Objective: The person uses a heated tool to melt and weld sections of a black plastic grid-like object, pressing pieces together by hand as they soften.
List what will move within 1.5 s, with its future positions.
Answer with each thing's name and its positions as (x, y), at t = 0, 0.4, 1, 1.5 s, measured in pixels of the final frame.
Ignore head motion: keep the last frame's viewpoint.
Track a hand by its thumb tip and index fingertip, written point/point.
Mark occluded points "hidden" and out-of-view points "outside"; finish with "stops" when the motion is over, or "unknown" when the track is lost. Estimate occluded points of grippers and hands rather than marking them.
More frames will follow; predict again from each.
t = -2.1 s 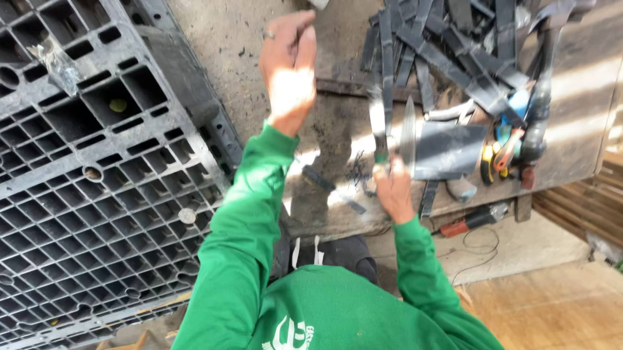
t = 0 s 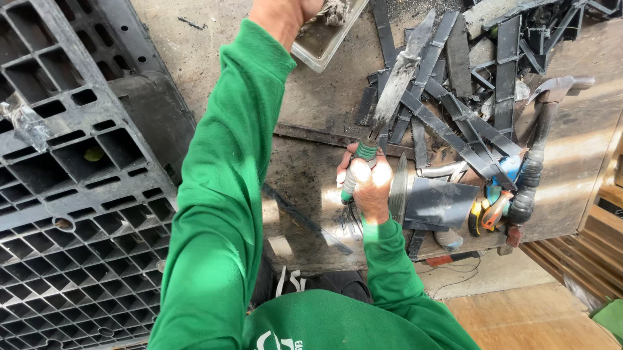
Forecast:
heated welding tool with green handle: (380, 122) (373, 126) (381, 194) (341, 308)
translucent rectangular plastic tub: hidden (277, 21) (341, 69) (288, 242)
right hand: (356, 160)/(354, 149) (351, 166)/(349, 154) (357, 234)/(354, 210) outside/(328, 330)

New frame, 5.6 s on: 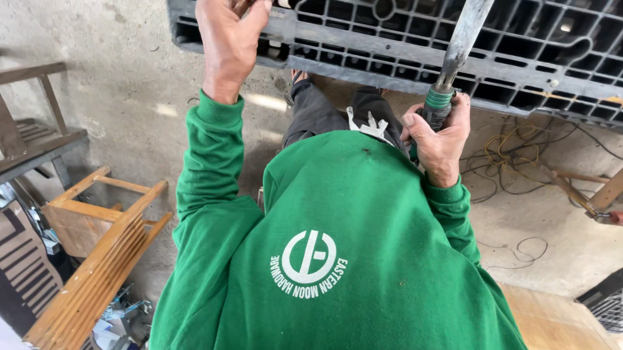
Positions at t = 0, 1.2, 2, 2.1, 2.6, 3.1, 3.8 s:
heated welding tool with green handle: (450, 73) (432, 104) (420, 110) (419, 108) (399, 97) (460, 87) (424, 73)
long dark gray plastic strip: hidden hidden (373, 74) (373, 72) (358, 100) (373, 102) (366, 93)
right hand: (407, 113)/(436, 98) (406, 140)/(420, 130) (407, 152)/(419, 140) (408, 154)/(422, 137) (423, 143)/(435, 110) (464, 126)/(486, 92) (435, 120)/(455, 90)

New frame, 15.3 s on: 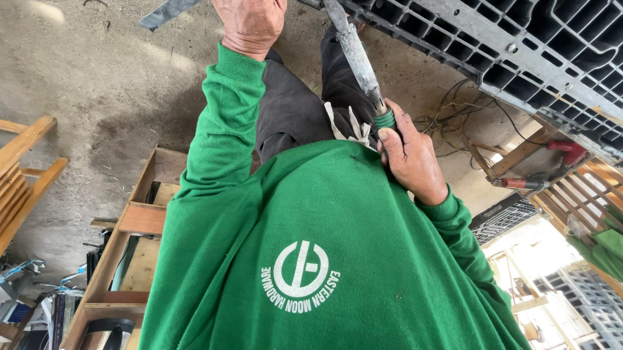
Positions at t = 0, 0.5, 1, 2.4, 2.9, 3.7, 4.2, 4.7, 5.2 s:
heated welding tool with green handle: (372, 89) (376, 87) (385, 83) (435, 79) (431, 80) (438, 74) (450, 68) outside outside
long dark gray plastic strip: hidden hidden hidden (358, 58) (379, 33) (378, 28) (368, 32) (344, 21) (342, 3)
right hand: (382, 129)/(383, 100) (385, 126)/(388, 96) (393, 121)/(396, 91) (433, 125)/(435, 96) (430, 124)/(433, 95) (423, 129)/(424, 99) (422, 135)/(430, 92) (451, 70)/(461, 13) outside

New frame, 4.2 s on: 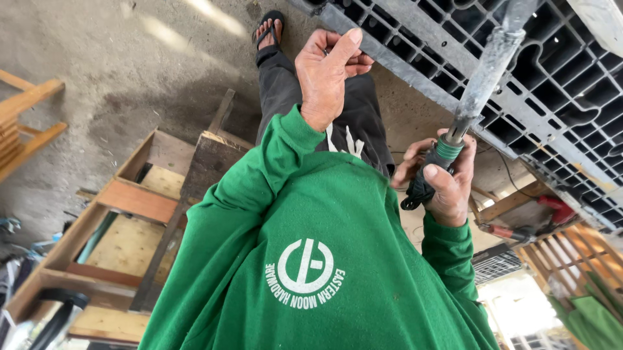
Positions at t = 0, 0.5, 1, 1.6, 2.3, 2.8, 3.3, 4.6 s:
heated welding tool with green handle: (467, 112) (471, 46) outside outside outside outside outside outside
long dark gray plastic strip: (399, 66) (380, 52) (382, 37) (393, 18) (391, 14) (393, 14) (396, 15) (398, 18)
left hand: (352, 32)/(347, 41) (326, 3)/(325, 19) outside/(327, 11) outside/(365, 5) outside/(363, 5) outside/(364, 1) outside outside/(371, 6)
right hand: (431, 165)/(445, 129) (469, 112)/(486, 67) (473, 33)/outside outside outside outside outside outside

